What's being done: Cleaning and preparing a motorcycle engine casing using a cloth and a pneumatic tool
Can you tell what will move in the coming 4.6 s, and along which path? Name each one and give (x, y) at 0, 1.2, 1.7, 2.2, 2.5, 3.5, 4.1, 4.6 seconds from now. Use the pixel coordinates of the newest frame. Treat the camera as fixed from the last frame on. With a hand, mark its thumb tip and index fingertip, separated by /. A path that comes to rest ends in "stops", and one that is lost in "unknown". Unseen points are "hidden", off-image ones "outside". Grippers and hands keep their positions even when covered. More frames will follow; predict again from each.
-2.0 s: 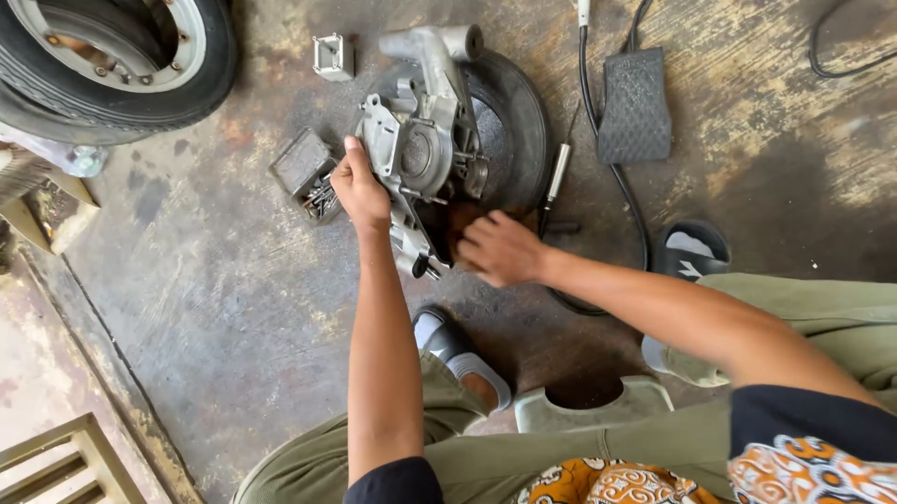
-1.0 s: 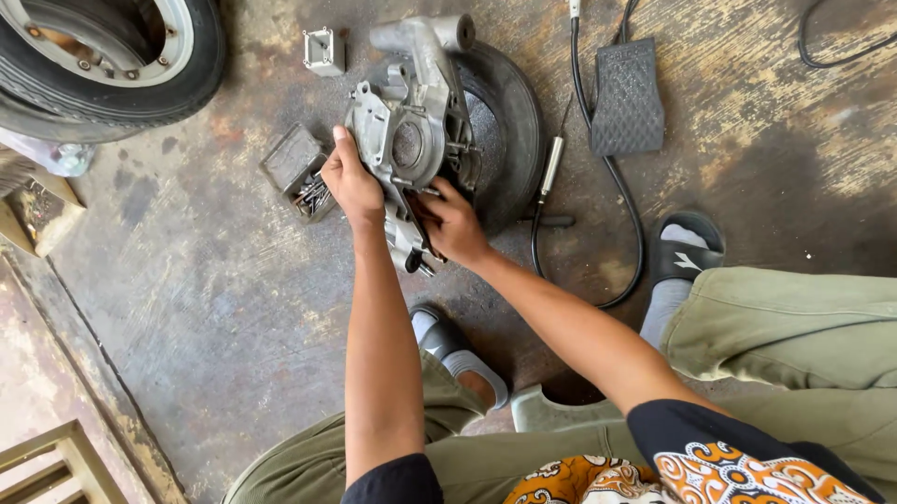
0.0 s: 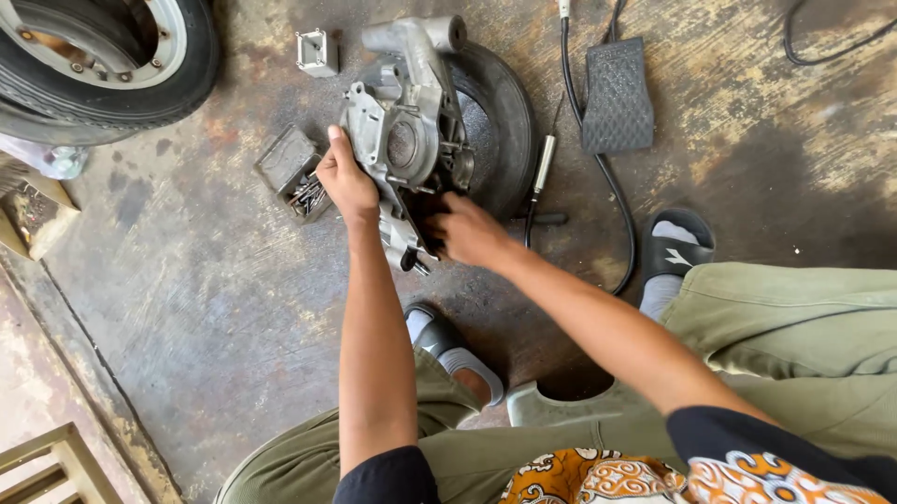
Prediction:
silver motorcycle engine casing: (408, 143) (408, 144) (409, 128) (406, 116) (408, 125) (397, 119) (404, 131) (401, 127)
brown cleaning cloth: (432, 221) (425, 211) (438, 219) (469, 169) (436, 207) (462, 165) (467, 179) (475, 191)
left hand: (329, 126)/(357, 159) (338, 123)/(362, 164) (340, 111)/(366, 154) stops
right hand: (444, 237)/(435, 226) (439, 206)/(437, 207) (433, 214)/(439, 208) (486, 206)/(490, 194) (446, 216)/(446, 213) (481, 181)/(475, 169) (481, 183)/(467, 153) (498, 196)/(490, 179)

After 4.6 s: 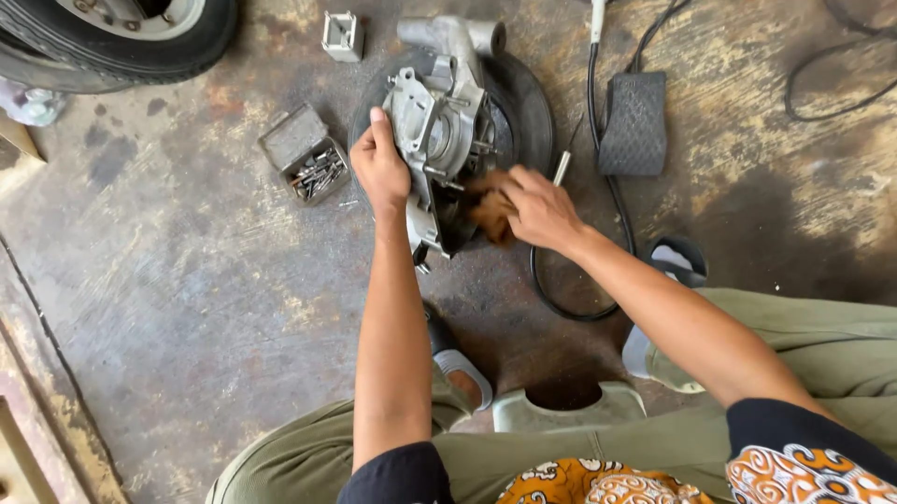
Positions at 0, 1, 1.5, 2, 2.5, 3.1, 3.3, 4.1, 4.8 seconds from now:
brown cleaning cloth: (489, 207) (504, 193) (494, 94) (484, 80) (466, 119) (493, 72) (555, 114) (537, 224) (501, 273)
right hand: (511, 215)/(505, 198) (523, 213)/(524, 195) (483, 158)/(483, 135) (473, 127)/(473, 127) (459, 174)/(455, 158) (496, 89)/(506, 78) (553, 95)/(550, 63) (501, 167)/(457, 148) (509, 268)/(498, 253)

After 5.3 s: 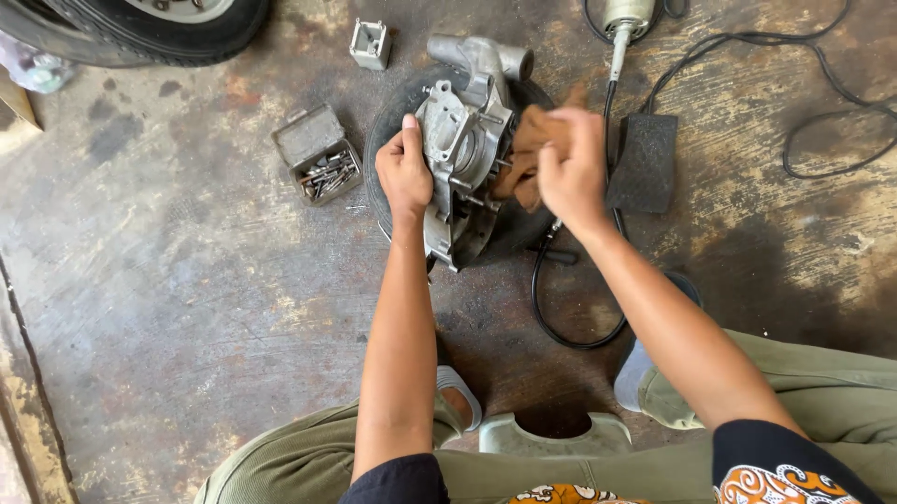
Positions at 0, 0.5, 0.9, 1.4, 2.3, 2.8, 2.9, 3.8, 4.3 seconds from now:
silver motorcycle engine casing: (462, 147) (460, 145) (458, 143) (457, 147) (461, 143) (457, 145) (457, 147) (472, 157) (478, 175)
brown cleaning cloth: (533, 154) (524, 125) (522, 124) (512, 128) (523, 119) (515, 122) (523, 172) (774, 209) (774, 209)
silver rotary grinder handpiece with black flexible shaft: (558, 223) (558, 223) (558, 223) (558, 223) (558, 223) (558, 223) (562, 219) (580, 198) (572, 247)
left hand: (410, 118)/(423, 160) (409, 115)/(420, 160) (406, 115)/(417, 161) (406, 116)/(418, 162) (405, 117)/(418, 161) (403, 120)/(417, 161) (403, 119)/(415, 162) (476, 135)/(427, 97) (474, 131)/(428, 104)
right hand: (547, 145)/(550, 118) (483, 176)/(471, 130) (487, 181)/(466, 129) (480, 182)/(457, 139) (509, 165)/(484, 129) (510, 164)/(489, 133) (534, 162)/(523, 149) (567, 216)/(589, 202) (556, 240)/(548, 225)

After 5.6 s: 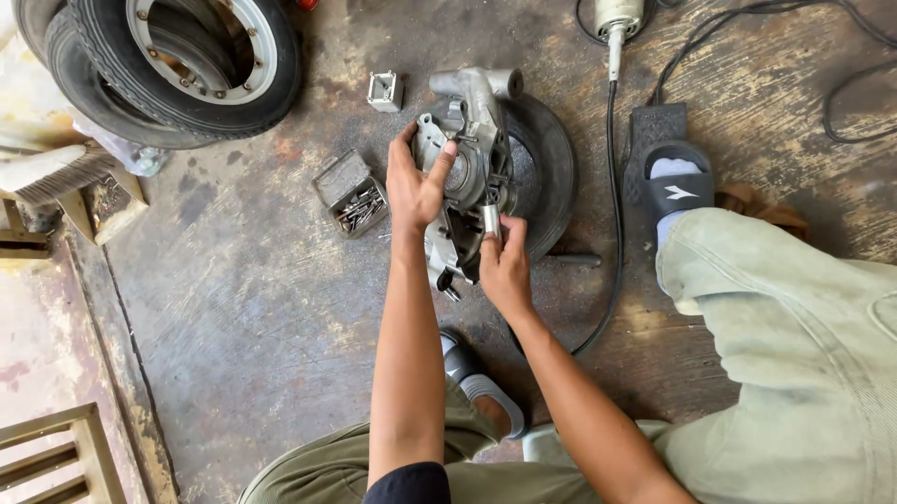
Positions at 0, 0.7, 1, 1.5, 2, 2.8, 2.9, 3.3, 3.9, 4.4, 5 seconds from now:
silver motorcycle engine casing: (461, 179) (454, 180) (446, 185) (433, 205) (430, 215) (449, 217) stops
silver rotary grinder handpiece with black flexible shaft: (492, 224) (563, 133) (597, 114) (597, 113) (555, 150) (582, 182) (574, 160) (500, 153) (508, 144) (511, 144) (526, 131)
left hand: (454, 148)/(415, 128) (473, 197)/(393, 184) (437, 185)/(376, 175) (396, 187)/(369, 164) (387, 188)/(368, 165) (395, 182)/(392, 165) (394, 184)/(391, 168) (395, 184)/(395, 174) stops
right hand: (489, 239)/(497, 222) (559, 141)/(566, 133) (595, 122)/(600, 110) (602, 123)/(604, 115) (550, 170)/(562, 135) (575, 196)/(579, 163) (568, 178)/(568, 146) (506, 154)/(514, 133) (512, 152)/(520, 130) (514, 155)/(525, 131) (529, 144)/(548, 125)

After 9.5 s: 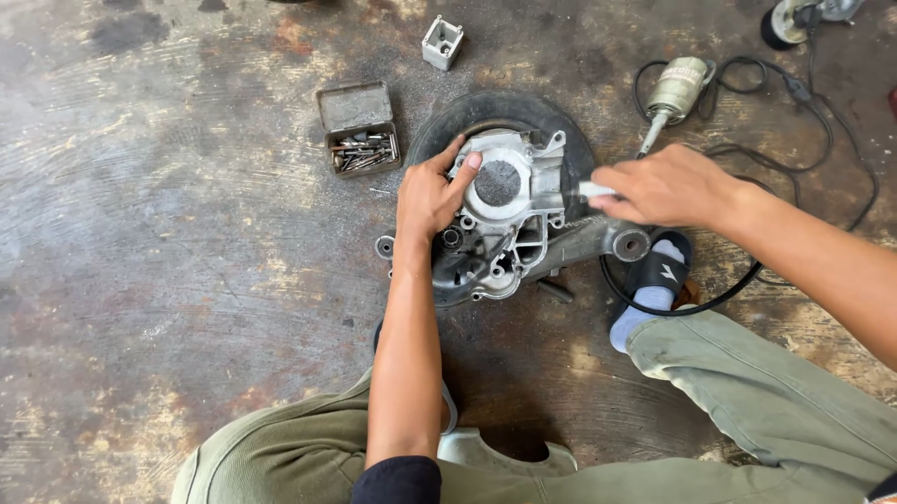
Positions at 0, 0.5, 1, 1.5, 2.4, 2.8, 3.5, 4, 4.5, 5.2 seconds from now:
silver motorcycle engine casing: (498, 217) (496, 215) (495, 216) (494, 215) (496, 217) (496, 219) (488, 217) (488, 226) stops
silver rotary grinder handpiece with black flexible shaft: (601, 190) (611, 172) (607, 189) (612, 171) (604, 187) (609, 186) (667, 172) (616, 172) (583, 167) (583, 162)
left hand: (477, 157)/(465, 138) (477, 157)/(458, 142) (475, 156)/(456, 141) (474, 157)/(456, 142) (475, 157)/(457, 142) (474, 157)/(456, 142) (469, 157)/(451, 145) (465, 163)/(457, 149) (462, 173)/(454, 153) (463, 178)/(455, 150)
right hand: (606, 196)/(613, 184) (607, 185)/(622, 174) (607, 189)/(625, 181) (608, 184)/(621, 174) (604, 187)/(619, 181) (606, 188)/(617, 175) (657, 177)/(664, 167) (584, 180)/(604, 172) (537, 195)/(581, 170) (536, 193)/(582, 161)

